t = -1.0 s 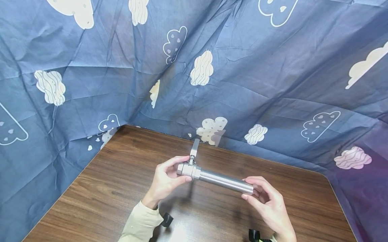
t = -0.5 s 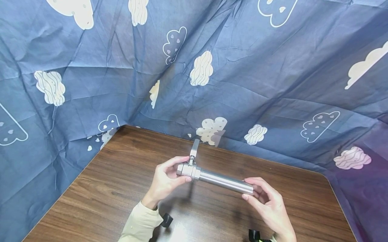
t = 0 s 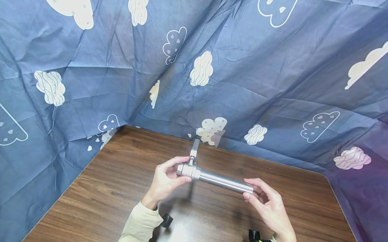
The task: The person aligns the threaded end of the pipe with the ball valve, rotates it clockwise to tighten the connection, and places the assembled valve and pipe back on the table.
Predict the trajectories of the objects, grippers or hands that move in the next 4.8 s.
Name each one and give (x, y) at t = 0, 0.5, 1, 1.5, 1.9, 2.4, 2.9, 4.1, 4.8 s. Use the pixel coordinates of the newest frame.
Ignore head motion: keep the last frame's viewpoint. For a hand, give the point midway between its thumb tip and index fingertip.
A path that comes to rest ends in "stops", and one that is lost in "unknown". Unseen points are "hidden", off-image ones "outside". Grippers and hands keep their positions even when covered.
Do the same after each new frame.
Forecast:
steel ball valve with lever handle: (190, 171) (190, 171) (190, 172) (189, 171) (190, 171) (189, 172) (190, 173) (192, 176) (187, 180)
shiny steel pipe: (226, 182) (226, 182) (226, 182) (226, 182) (226, 182) (226, 182) (227, 183) (228, 184) (217, 186)
left hand: (195, 170) (196, 170) (196, 170) (195, 169) (196, 170) (197, 171) (197, 172) (200, 176) (196, 179)
right hand: (250, 188) (251, 188) (251, 187) (250, 189) (250, 190) (250, 189) (250, 189) (252, 189) (237, 191)

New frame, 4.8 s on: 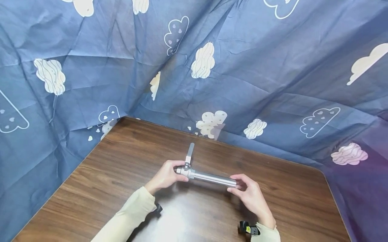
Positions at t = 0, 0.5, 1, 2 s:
right hand: (235, 184) (231, 187) (230, 190) unknown

